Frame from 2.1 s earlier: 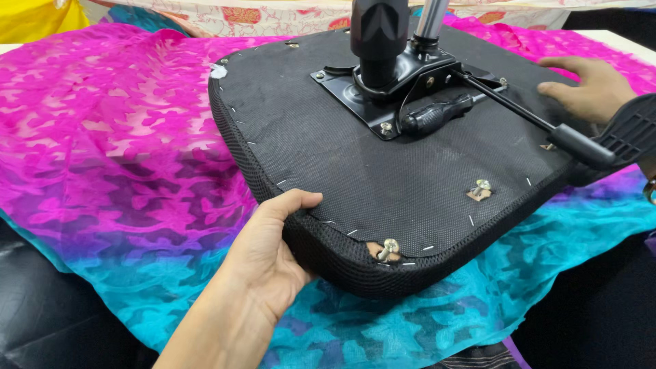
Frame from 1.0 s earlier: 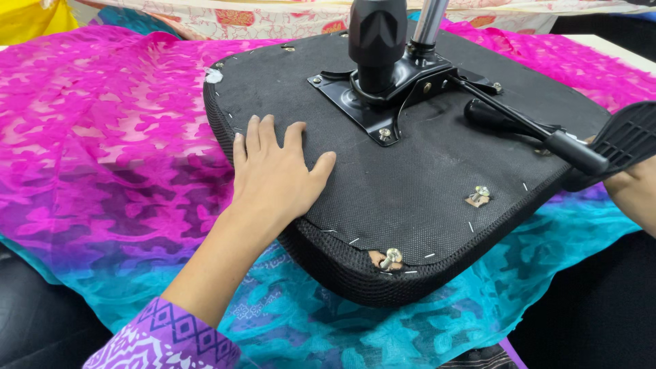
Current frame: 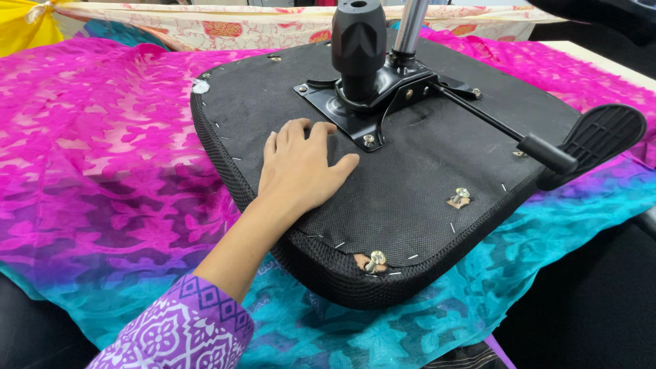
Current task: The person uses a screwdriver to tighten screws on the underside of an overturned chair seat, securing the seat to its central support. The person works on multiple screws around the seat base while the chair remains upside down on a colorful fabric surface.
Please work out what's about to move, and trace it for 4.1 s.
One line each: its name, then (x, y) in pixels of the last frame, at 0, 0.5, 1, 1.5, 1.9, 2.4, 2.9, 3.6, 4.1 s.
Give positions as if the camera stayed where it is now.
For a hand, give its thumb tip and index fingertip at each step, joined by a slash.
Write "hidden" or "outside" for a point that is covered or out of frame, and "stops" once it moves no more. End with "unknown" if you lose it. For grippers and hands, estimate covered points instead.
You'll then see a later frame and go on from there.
black-handled screwdriver: (615, 12) (351, 103) (312, 99) (326, 54) (323, 39) (314, 136) (314, 135) (306, 136) (306, 136)
left hand: (355, 159)/(327, 126) (330, 121)/(320, 120) (301, 63)/(299, 69) (255, 87)/(263, 81) (274, 87)/(271, 73) (243, 81)/(216, 72) (255, 78)/(226, 65) (236, 81)/(175, 76) (219, 79)/(170, 96)
right hand: (560, 77)/(556, 86) (389, 107)/(389, 120) (317, 118)/(309, 130) (313, 70)/(301, 78) (310, 55)/(302, 56) (339, 144)/(337, 119) (371, 167)/(368, 142) (498, 175)/(527, 185) (491, 163)/(495, 159)

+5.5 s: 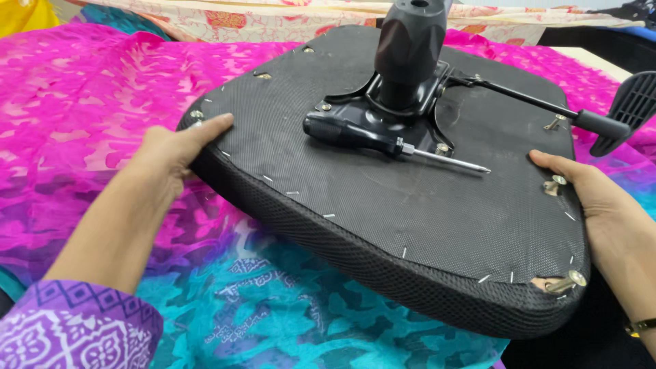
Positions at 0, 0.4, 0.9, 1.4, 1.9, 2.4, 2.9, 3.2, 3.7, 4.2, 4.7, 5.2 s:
black-handled screwdriver: (387, 145) (387, 145) (384, 139) (336, 54) (345, 23) (327, 21) (335, 14) (337, 17) (336, 20) stops
silver screw: (325, 107) (325, 107) (325, 107) (325, 107) (328, 106) (331, 105) (333, 106) (333, 106) (334, 105) (332, 104) (335, 101) (337, 101)
left hand: (224, 123)/(210, 134) (234, 122)/(202, 137) (302, 114)/(317, 97) (319, 58)/(340, 74) (345, 106)/(341, 98) (339, 92)/(341, 85) (339, 91)/(338, 84) (338, 90)/(339, 85) (339, 93)/(339, 87) (342, 93)/(332, 90) (344, 96)/(337, 89) (341, 101)/(330, 96)
right hand: (535, 156)/(530, 161) (592, 130)/(579, 135) (387, 153)/(367, 120) (336, 47)/(323, 49) (345, 27)/(345, 7) (333, 35)/(322, 22) (342, 32)/(327, 17) (345, 33)/(330, 18) (344, 31)/(332, 21) (348, 30)/(333, 33) (338, 56)/(323, 58) (330, 64)/(318, 53)

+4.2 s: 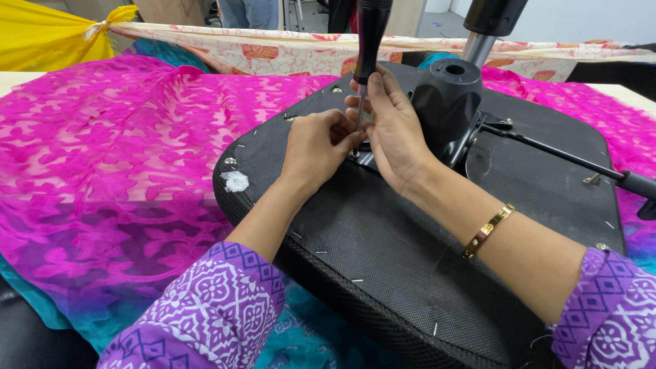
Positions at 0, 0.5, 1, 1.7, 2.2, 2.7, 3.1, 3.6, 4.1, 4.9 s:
black-handled screwdriver: (364, 70) (363, 71) (361, 70) (349, 72) (354, 65) (358, 65) (349, 70) (355, 63) (352, 63) (361, 65)
right hand: (373, 77)/(356, 78) (360, 101)/(344, 101) (352, 109)/(339, 97) (349, 107)/(336, 107) (353, 104)/(338, 99) (353, 105)/(341, 104) (343, 109)/(334, 112) (348, 106)/(337, 100) (354, 103)/(340, 91) (350, 106)/(335, 88)

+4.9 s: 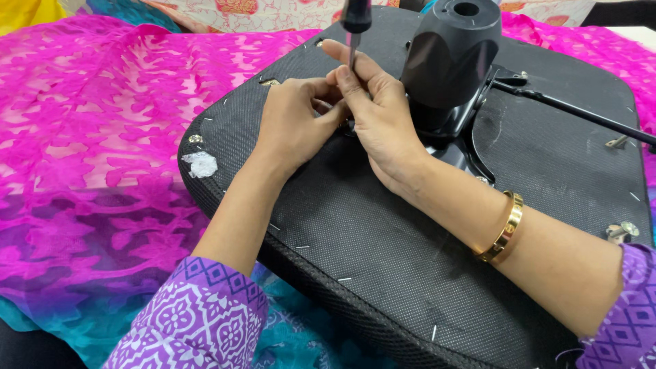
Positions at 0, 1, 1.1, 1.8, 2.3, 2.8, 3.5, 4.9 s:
black-handled screwdriver: (356, 21) (297, 46) (300, 42) (383, 38) (402, 37) (404, 37) (405, 37) (384, 36)
left hand: (351, 102)/(348, 91) (345, 103)/(328, 100) (344, 102)/(341, 80) (358, 112)/(341, 102) (326, 107)/(343, 97) (353, 122)/(353, 108) stops
right hand: (341, 70)/(323, 49) (333, 80)/(322, 73) (330, 79)/(321, 73) (363, 56)/(334, 58) (372, 52)/(358, 82) (376, 52)/(360, 81) (379, 52)/(364, 85) (358, 54)/(343, 81)

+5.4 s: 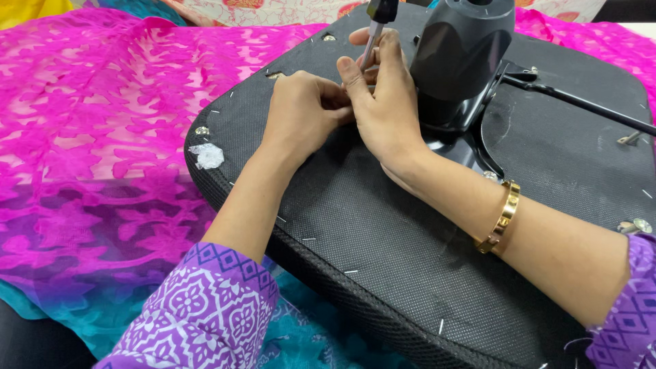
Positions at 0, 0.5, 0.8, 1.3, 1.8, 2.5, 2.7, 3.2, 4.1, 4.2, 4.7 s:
black-handled screwdriver: (382, 12) (349, 12) (365, 8) (340, 16) (345, 18) (345, 11) (325, 17) (296, 47) (314, 45) (325, 36) (364, 14)
left hand: (353, 111)/(349, 98) (358, 112)/(351, 100) (358, 108)/(351, 104) (358, 112)/(351, 99) (351, 108)/(342, 100) (356, 103)/(344, 95) (347, 102)/(344, 87) (350, 105)/(347, 94) (350, 104)/(348, 82) (350, 103)/(344, 87) (356, 94)/(350, 92)
right hand: (341, 56)/(352, 41) (345, 65)/(331, 53) (351, 57)/(333, 49) (342, 61)/(333, 64) (336, 67)/(334, 68) (347, 58)/(332, 54) (335, 65)/(329, 68) (336, 70)/(328, 65) (320, 71)/(320, 65) (327, 64)/(327, 60) (356, 45)/(338, 54)

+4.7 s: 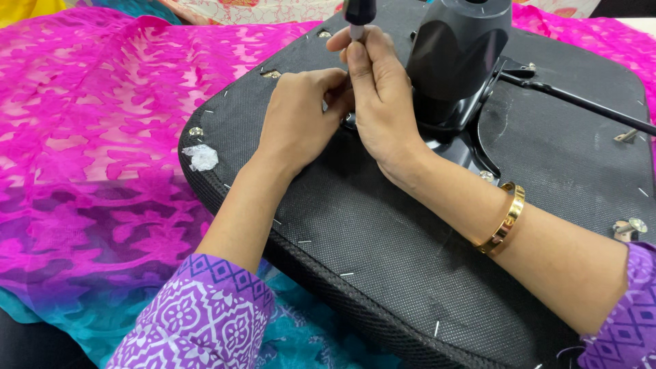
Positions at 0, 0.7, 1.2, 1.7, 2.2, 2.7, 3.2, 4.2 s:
black-handled screwdriver: (360, 12) (347, 13) (364, 9) (349, 28) (337, 24) (356, 8) (357, 8) (352, 18)
left hand: (352, 94)/(347, 91) (351, 93)/(343, 85) (354, 99)/(342, 89) (351, 99)/(335, 92) (350, 100)/(335, 88) (357, 107)/(340, 100) stops
right hand: (352, 44)/(334, 53) (337, 57)/(333, 60) (350, 49)/(330, 44) (326, 62)/(324, 66) (323, 66)/(323, 70) (339, 54)/(326, 56) (343, 55)/(330, 41) (333, 63)/(326, 50)

